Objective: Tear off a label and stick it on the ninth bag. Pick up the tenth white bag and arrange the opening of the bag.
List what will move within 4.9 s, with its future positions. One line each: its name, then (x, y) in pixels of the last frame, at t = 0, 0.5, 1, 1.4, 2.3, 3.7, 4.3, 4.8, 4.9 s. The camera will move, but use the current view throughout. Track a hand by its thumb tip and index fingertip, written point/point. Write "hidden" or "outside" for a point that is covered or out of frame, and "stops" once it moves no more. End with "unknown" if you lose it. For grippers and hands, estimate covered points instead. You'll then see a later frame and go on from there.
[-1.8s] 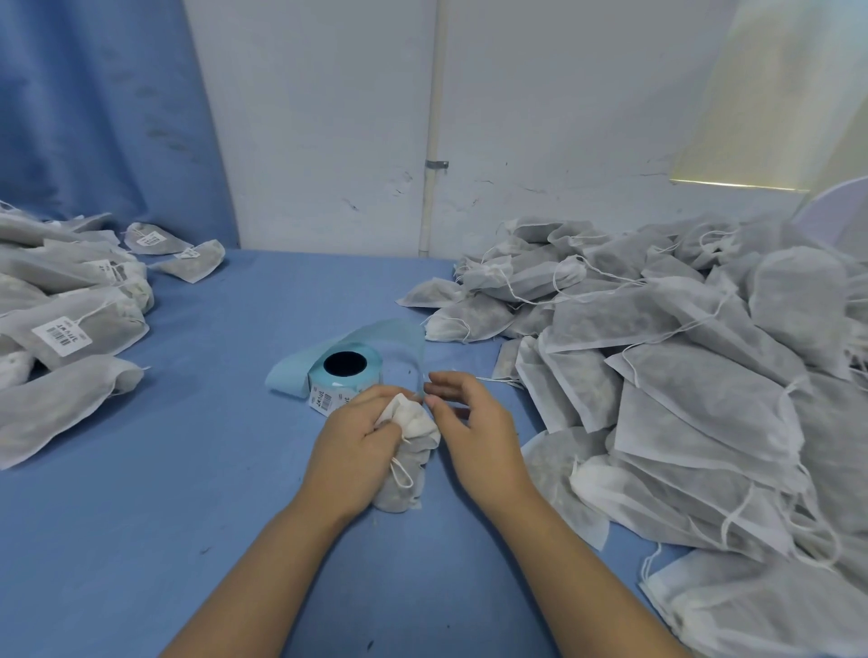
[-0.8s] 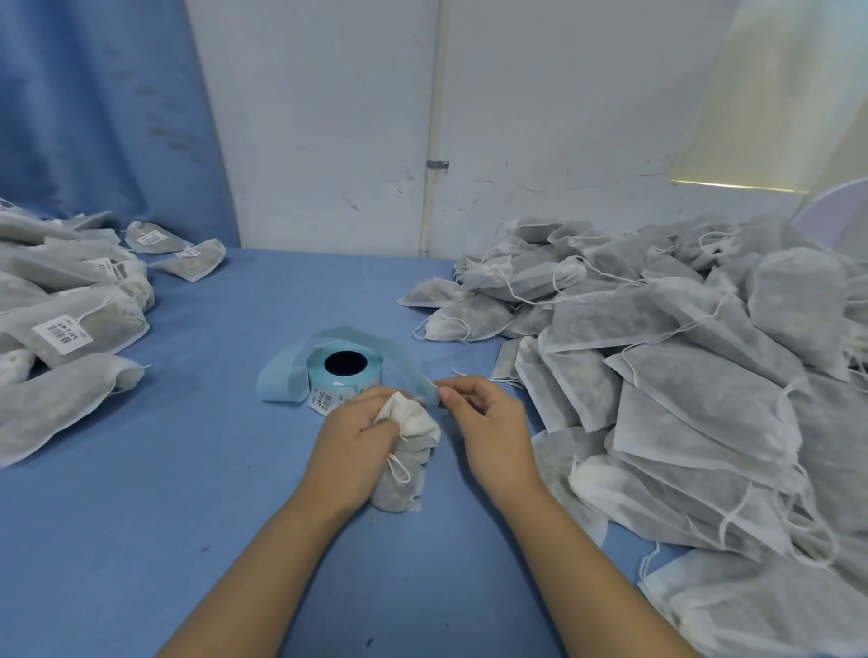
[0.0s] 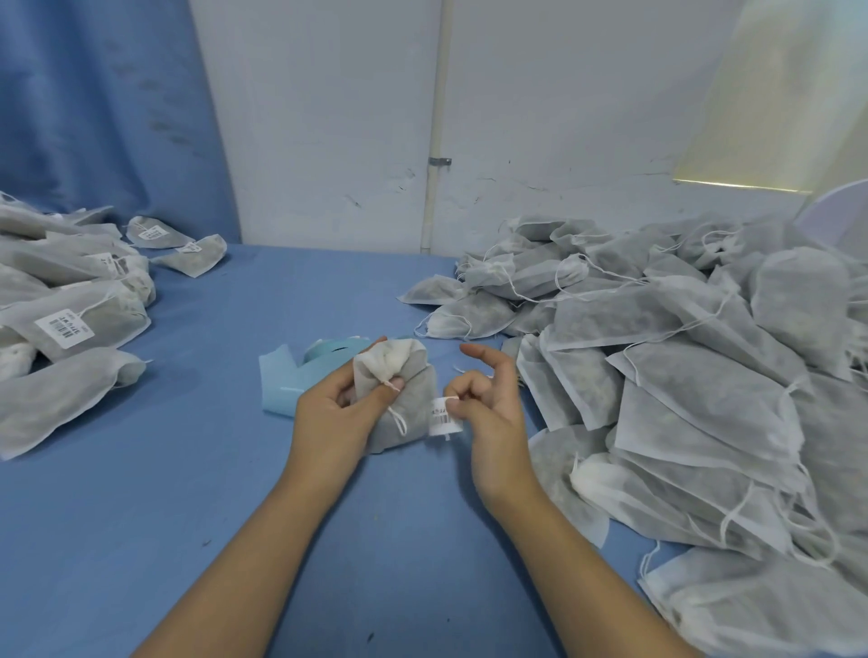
white drawstring bag: (397, 393) (394, 392) (397, 393) (408, 396) (437, 379) (96, 256) stops
white drawstring bag: (545, 383) (545, 383) (545, 383) (545, 383) (545, 383) (542, 372) (443, 362) (473, 385) (476, 386)
white barcode label: (445, 417) (401, 428) (406, 423) (416, 412) (435, 401) hidden hidden hidden hidden
left hand: (398, 378)/(391, 345) (401, 375)/(395, 345) (401, 369)/(402, 357) (407, 357)/(409, 368) (432, 387)/(443, 384) (439, 382)/(456, 373) (418, 391)/(431, 387) (399, 383)/(390, 352) (407, 388)/(397, 341)
right hand: (447, 403)/(456, 352) (416, 413)/(420, 354) (377, 421)/(421, 349) (387, 414)/(417, 379) (437, 375)/(436, 374) (485, 377)/(528, 355) (476, 396)/(454, 380) (518, 410)/(509, 408) (519, 408)/(513, 409)

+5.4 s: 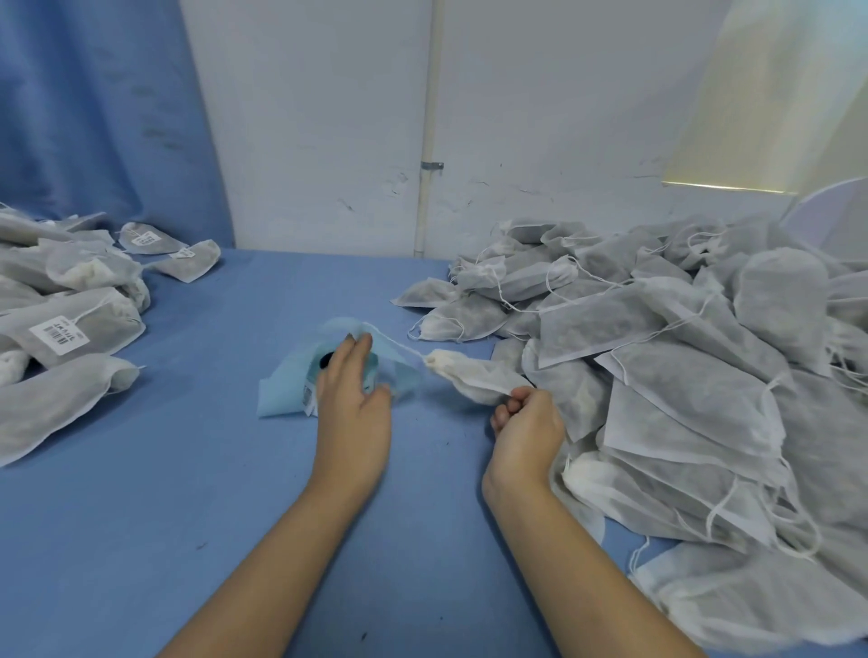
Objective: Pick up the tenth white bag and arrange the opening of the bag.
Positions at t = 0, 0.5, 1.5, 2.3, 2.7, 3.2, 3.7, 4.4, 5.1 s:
white drawstring bag: (477, 377) (461, 389) (439, 377) (456, 375) (457, 375) (439, 366) (450, 386) (463, 395) (469, 388)
left hand: (373, 381)/(365, 326) (418, 292)/(428, 298) (448, 407)/(453, 429) (439, 424)/(447, 407) (427, 411)/(426, 420) (457, 416)/(462, 430) (456, 414)/(468, 425) (441, 401)/(451, 409) (450, 403)/(460, 416)
right hand: (518, 405)/(509, 395) (504, 405)/(497, 402) (474, 407)/(464, 434) (457, 407)/(449, 405) (479, 390)/(468, 396) (481, 437)/(460, 370) (483, 403)/(472, 381) (447, 412)/(440, 409) (469, 407)/(461, 412)

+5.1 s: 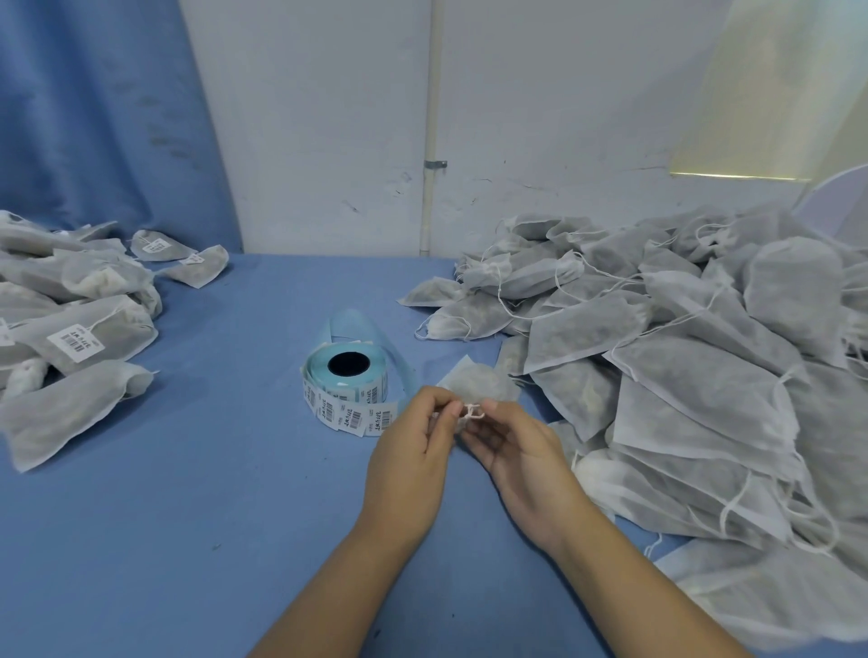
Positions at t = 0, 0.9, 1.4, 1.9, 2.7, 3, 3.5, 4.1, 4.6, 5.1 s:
white drawstring bag: (476, 387) (466, 396) (458, 399) (466, 402) (434, 386) (440, 394) (444, 391) (377, 430) (373, 448) (409, 460)
left hand: (457, 402)/(467, 415) (442, 402)/(452, 416) (426, 390)/(441, 403) (435, 440)/(461, 395) (385, 364)/(395, 355) (397, 366)/(414, 355) (476, 398)/(412, 341) (362, 410)/(373, 413) (361, 438)/(397, 413) (401, 458)/(446, 405)
right hand: (477, 406)/(469, 411) (488, 394)/(489, 404) (474, 425)/(477, 434) (505, 399)/(505, 416) (468, 407)/(466, 407) (470, 404)/(463, 406) (473, 401)/(463, 405) (453, 419)/(441, 429) (443, 407)/(439, 407) (431, 409)/(426, 391)

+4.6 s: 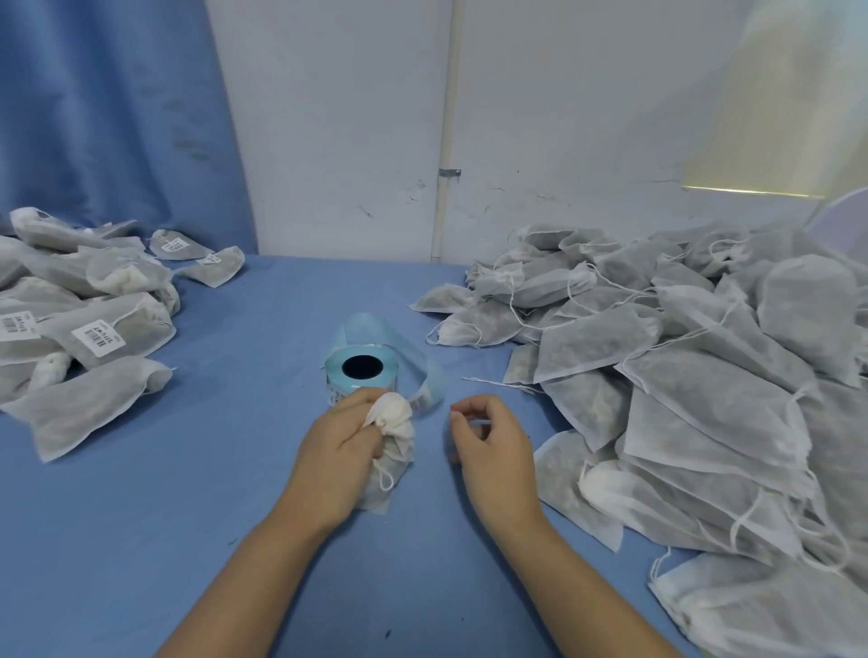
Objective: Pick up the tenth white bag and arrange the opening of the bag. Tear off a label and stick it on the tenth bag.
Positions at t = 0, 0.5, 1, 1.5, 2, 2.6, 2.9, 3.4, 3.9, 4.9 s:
white drawstring bag: (387, 450) (422, 464) (412, 456) (408, 458) (399, 454) (406, 457) (407, 458) (413, 461) (416, 461) (407, 446)
blue label roll with backing strip: (362, 377) (378, 385) (379, 382) stops
white barcode label: hidden hidden hidden hidden (442, 394) (451, 409) (452, 410) (458, 416) (461, 418) (479, 397)
left hand: (375, 441)/(411, 417) (414, 461)/(459, 410) (404, 451)/(436, 419) (399, 455)/(427, 423) (389, 449)/(424, 403) (396, 455)/(430, 407) (398, 452)/(430, 409) (405, 454)/(435, 421) (407, 450)/(440, 415) (402, 434)/(426, 385)
right hand: (455, 413)/(450, 412) (443, 414)/(438, 397) (433, 415)/(450, 406) (446, 423)/(442, 401) (452, 412)/(471, 378) (452, 406)/(463, 396) (453, 406)/(473, 402) (460, 401)/(463, 403) (465, 407)/(465, 412) (482, 396)/(498, 371)

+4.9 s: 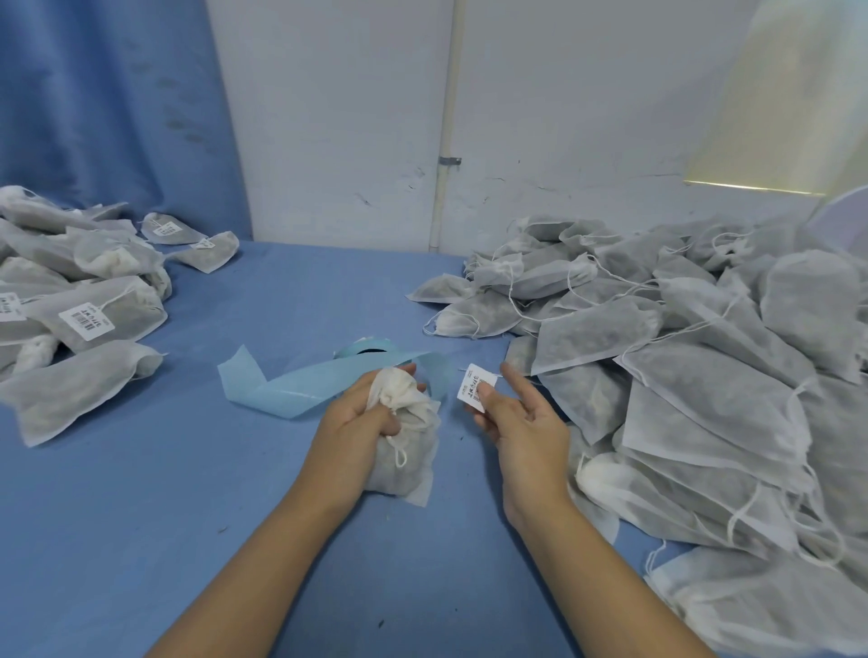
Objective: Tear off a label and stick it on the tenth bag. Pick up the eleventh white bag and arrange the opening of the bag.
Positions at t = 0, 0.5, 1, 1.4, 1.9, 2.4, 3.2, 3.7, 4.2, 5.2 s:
white drawstring bag: (403, 436) (385, 382) (409, 385) (414, 398) (448, 383) (453, 377) (112, 316) stops
white drawstring bag: (594, 334) (594, 334) (594, 334) (594, 334) (594, 334) (594, 334) (594, 336) (509, 351) (483, 353) (474, 373)
white barcode label: (477, 387) (427, 398) (431, 410) (426, 422) (450, 400) (460, 392) (108, 321) stops
left hand: (398, 423)/(422, 375) (387, 363)/(374, 317) (409, 359)/(414, 360) (409, 352)/(433, 369) (448, 393)/(453, 382) (455, 400)/(456, 413) (436, 386)/(460, 376) (458, 382)/(471, 409) (444, 370)/(443, 360) (444, 422)/(462, 407)
right hand: (480, 387)/(497, 361) (436, 390)/(442, 394) (431, 388)/(446, 402) (420, 397)/(436, 384) (458, 379)/(457, 377) (475, 368)/(467, 375) (547, 368)/(606, 332) (541, 381)/(543, 344) (509, 388)/(515, 349) (464, 404)/(455, 432)

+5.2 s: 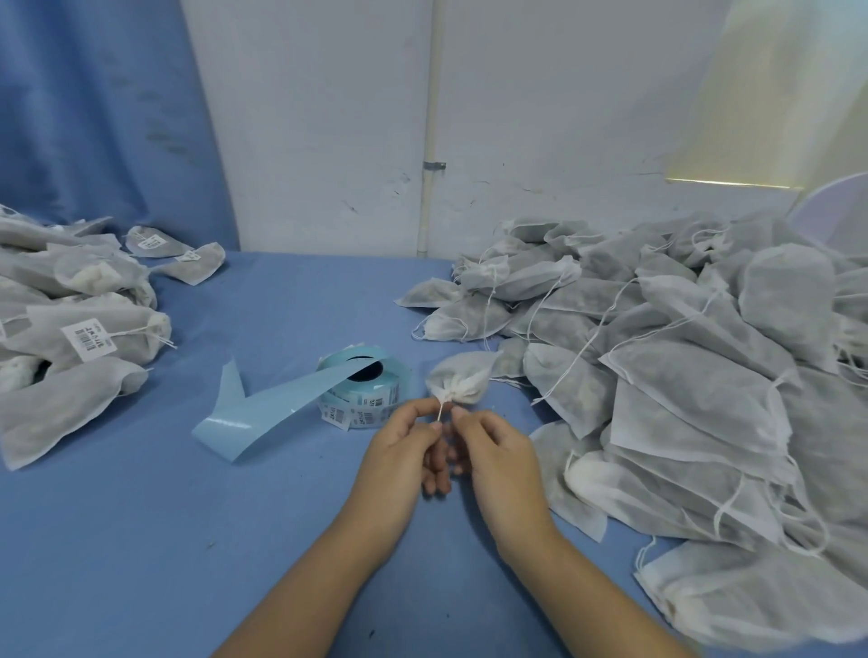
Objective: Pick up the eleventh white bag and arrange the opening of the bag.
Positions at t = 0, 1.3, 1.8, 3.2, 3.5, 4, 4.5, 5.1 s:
white drawstring bag: (461, 377) (469, 371) (471, 373) (477, 413) (485, 406) (479, 409) (474, 415) (473, 418)
left hand: (433, 427)/(451, 411) (446, 434)/(446, 435) (469, 429)/(469, 440) (434, 402)/(442, 415) (438, 411)/(448, 418) (449, 414)/(459, 418) (443, 404)/(448, 399) (450, 444)/(454, 423)
right hand: (452, 408)/(445, 437) (488, 401)/(485, 418) (494, 433)/(479, 362) (439, 424)/(433, 422) (438, 437)/(451, 446) (474, 410)/(477, 416) (489, 403)/(493, 406) (514, 407)/(514, 415)

